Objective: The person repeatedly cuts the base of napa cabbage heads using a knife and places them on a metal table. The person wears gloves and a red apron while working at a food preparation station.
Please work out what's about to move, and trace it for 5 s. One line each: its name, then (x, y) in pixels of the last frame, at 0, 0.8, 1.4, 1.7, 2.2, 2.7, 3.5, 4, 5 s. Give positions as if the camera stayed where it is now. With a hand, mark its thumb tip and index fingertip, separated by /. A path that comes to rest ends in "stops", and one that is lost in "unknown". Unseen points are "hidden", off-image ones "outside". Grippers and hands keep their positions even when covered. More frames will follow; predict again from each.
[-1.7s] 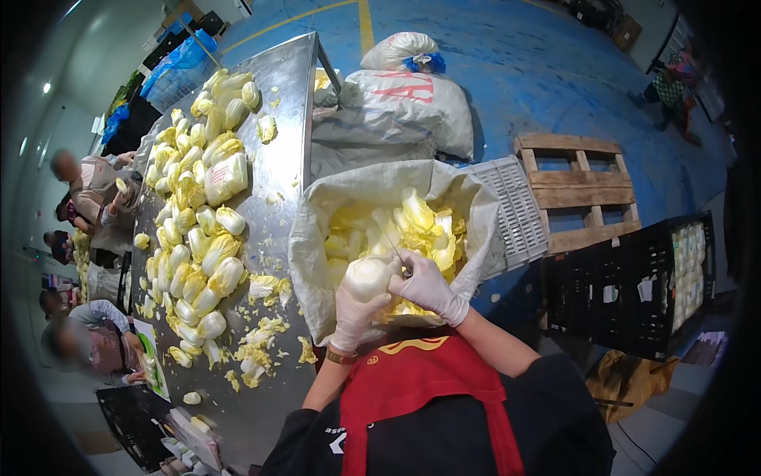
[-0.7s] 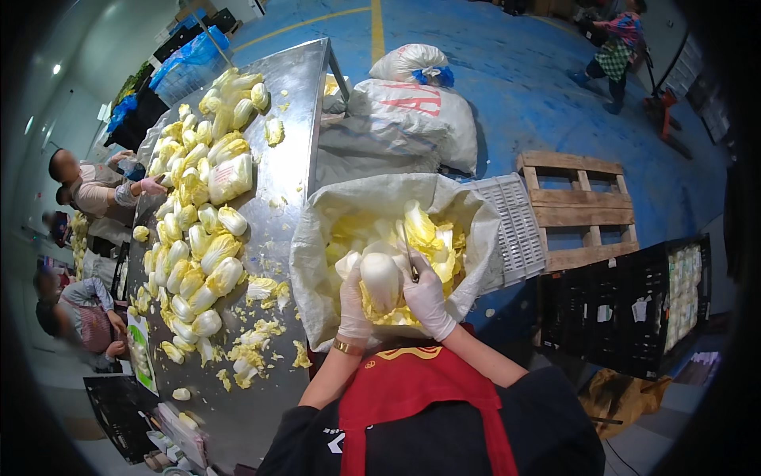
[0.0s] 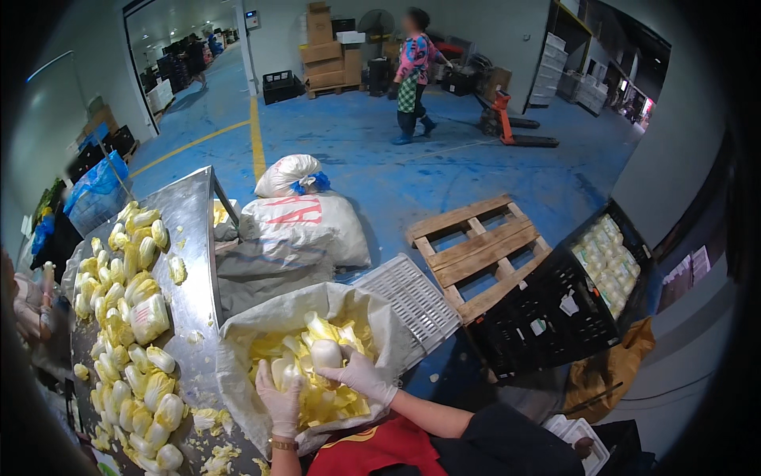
knife: (345, 351) (307, 390) (323, 380) (305, 378) (296, 367) (301, 385) (307, 378) (300, 386) (319, 392)
napa cabbage head: (326, 357) (300, 394) (300, 398) (294, 390) (282, 398) (290, 395) (291, 385) (293, 401) (292, 392)
left hand: (293, 378)/(267, 364) (299, 399)/(301, 384) (291, 396)/(299, 378) (308, 387)/(288, 382) (288, 399)/(276, 384) (266, 394)/(283, 380) (287, 388)/(297, 376) (292, 396)/(298, 382) (265, 388)/(289, 375)
right hand: (318, 370)/(328, 352) (316, 408)/(305, 383) (319, 392)/(311, 382) (313, 391)/(309, 383) (303, 383)/(302, 376) (296, 402)/(295, 387) (308, 396)/(304, 381) (314, 404)/(311, 393) (312, 408)/(317, 393)

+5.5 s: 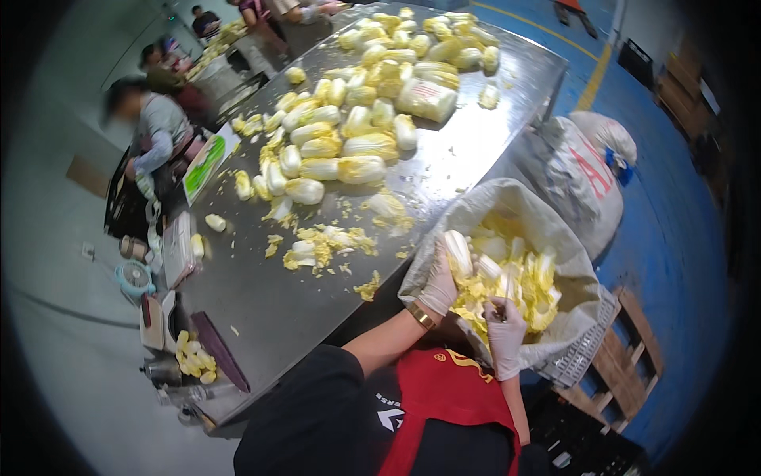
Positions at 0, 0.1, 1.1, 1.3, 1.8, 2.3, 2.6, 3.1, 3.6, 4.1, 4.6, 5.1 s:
knife: (502, 302) (510, 296) (516, 299) (517, 301) (538, 301) (491, 310) (489, 307) (481, 309) (518, 312) (521, 305) (477, 310) (474, 316)
napa cabbage head: (458, 255) (419, 242) (230, 218) stops
napa cabbage head: (304, 190) (304, 190) (310, 195) (320, 188) (502, 275) (521, 296) (515, 299) (512, 303) (496, 319) (510, 299) (508, 307) (504, 324)
left hand: (435, 233)/(466, 239) (397, 221)/(428, 226) (323, 210)/(313, 187) (338, 198)/(321, 181) (490, 285)/(506, 267) (503, 319)/(509, 278) (494, 322)/(505, 281) (486, 328)/(499, 290) (466, 345)/(488, 302) (494, 319)/(498, 283) (484, 331)/(497, 288) (479, 346)/(494, 313)
right hand: (489, 307)/(493, 302) (494, 306)/(499, 300) (500, 312)/(503, 305) (503, 313)/(505, 306) (525, 327)/(530, 310) (501, 336)/(505, 324) (498, 336)/(502, 324) (499, 331)/(501, 328) (521, 332)/(519, 331) (504, 319)/(514, 294) (494, 335)/(496, 328) (484, 333)/(494, 325)

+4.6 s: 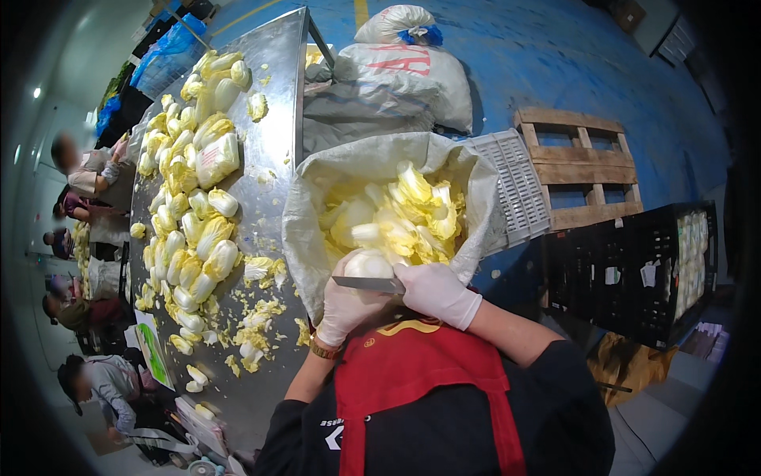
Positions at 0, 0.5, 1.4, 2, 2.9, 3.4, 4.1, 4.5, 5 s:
knife: (370, 284) (379, 286) (392, 243) (409, 217) (393, 256) (396, 234) (436, 214) (408, 224) (396, 236)
napa cabbage head: (367, 273) (373, 292) (365, 263) (370, 264) (365, 255) (374, 254) (401, 246) (381, 245) (381, 255)
left hand: (392, 294)/(366, 254) (396, 310)/(382, 274) (377, 266)/(366, 242) (335, 248)/(366, 235) (370, 263)/(354, 239) (375, 253)/(360, 238) (345, 233)/(337, 229) (378, 244)/(389, 228) (397, 259)/(374, 238)
right hand: (405, 286)/(402, 279) (401, 289)/(404, 275) (388, 272)/(384, 248) (394, 256)/(385, 242) (378, 273)/(374, 237) (386, 266)/(384, 237) (428, 241)/(413, 244) (397, 256)/(397, 233) (390, 273)/(392, 241)

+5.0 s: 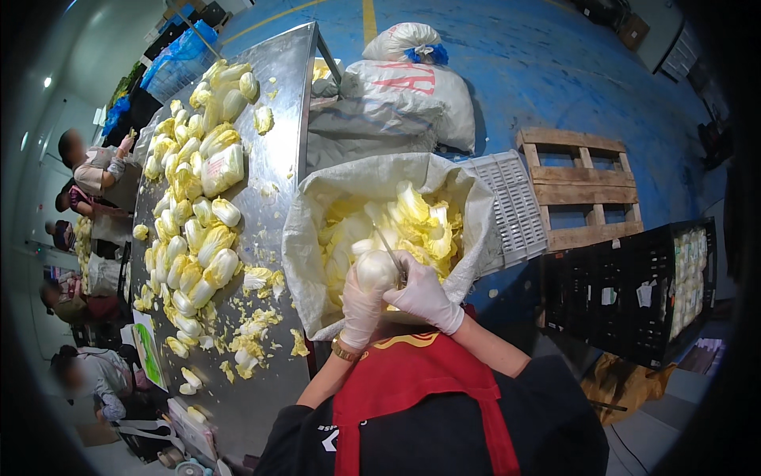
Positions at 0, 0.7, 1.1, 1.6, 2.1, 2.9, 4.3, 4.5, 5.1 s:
knife: (391, 255) (398, 251) (413, 234) (370, 297) (362, 295) (384, 275) (396, 245) (403, 249) (410, 226)
napa cabbage head: (376, 273) (362, 281) (331, 278) (372, 286) (368, 290) (364, 296) (365, 273) (361, 277) (352, 273)
left hand: (390, 277)/(370, 255) (367, 282)/(366, 258) (315, 287)/(336, 259) (387, 298)/(372, 275) (391, 304)/(365, 280) (383, 305)/(357, 279) (380, 273)/(369, 260) (361, 281)/(364, 260) (318, 268)/(353, 249)
right hand: (384, 290)/(387, 259) (393, 277)/(395, 261) (415, 255)/(423, 244) (405, 306)/(401, 296) (400, 301)/(398, 296) (410, 290)/(412, 290) (381, 280)/(382, 255) (386, 273)/(385, 258) (392, 259)/(403, 234)

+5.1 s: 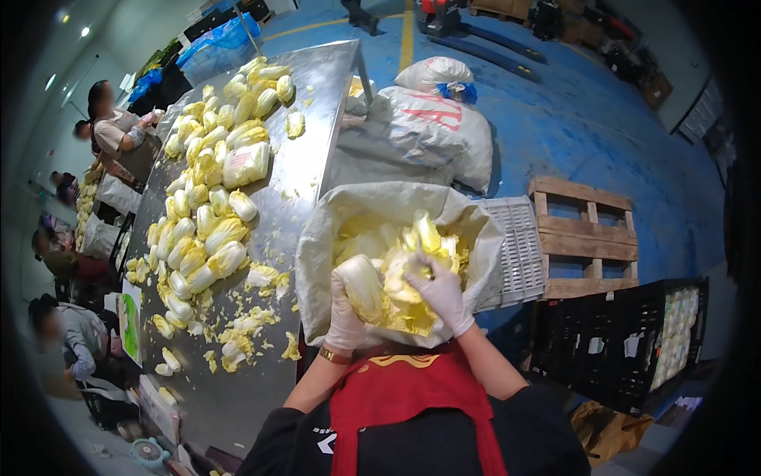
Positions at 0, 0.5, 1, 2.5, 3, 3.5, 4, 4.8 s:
knife: (422, 252) (413, 267) (412, 277) (395, 278) (416, 260) (384, 278) stops
napa cabbage head: (361, 287) (387, 279) (390, 296) (377, 296) (357, 289) (370, 300) (367, 296) (298, 299)
left hand: (331, 276)/(366, 265) (394, 271)/(384, 262) (376, 285)/(392, 281) (367, 284)/(382, 280) (330, 273)/(355, 268) (352, 290)/(378, 282) (358, 288)/(372, 283) (270, 285)/(294, 280)
right hand: (401, 281)/(414, 259) (401, 293)/(403, 278) (400, 306)/(403, 287) (379, 308)/(395, 295) (402, 293)/(413, 274) (368, 307)/(380, 285) (369, 307)/(380, 291) (384, 297)/(385, 281)

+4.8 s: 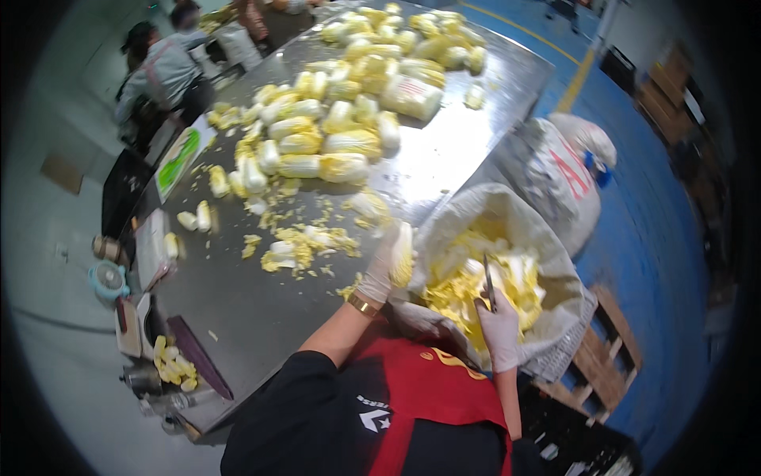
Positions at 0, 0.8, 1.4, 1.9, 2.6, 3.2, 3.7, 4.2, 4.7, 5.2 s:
knife: (489, 283) (505, 320) (493, 299) (475, 309) (454, 309) (461, 306) (451, 312) (496, 279) (526, 278) (531, 274)
napa cabbage head: (401, 252) (207, 228) stops
napa cabbage head: (344, 168) (350, 170) (418, 217) (483, 289) (465, 307) (468, 301) (457, 315) (463, 304) (467, 311) (448, 323)
left hand: (387, 223)/(408, 232) (352, 173)/(354, 158) (404, 214)/(420, 197) (475, 315)/(486, 272) (459, 334)/(467, 302) (466, 328)/(481, 292) (461, 341)/(475, 316) (478, 308)/(487, 290) (485, 279)/(484, 276) (484, 263)/(482, 242)
right hand: (477, 303)/(486, 290) (472, 331)/(475, 324) (482, 329)/(487, 320) (491, 337)/(493, 327) (479, 337)/(475, 334) (480, 336)/(479, 331) (475, 338)/(473, 335) (484, 309)/(480, 297) (501, 303)/(493, 296) (512, 294)/(532, 289)

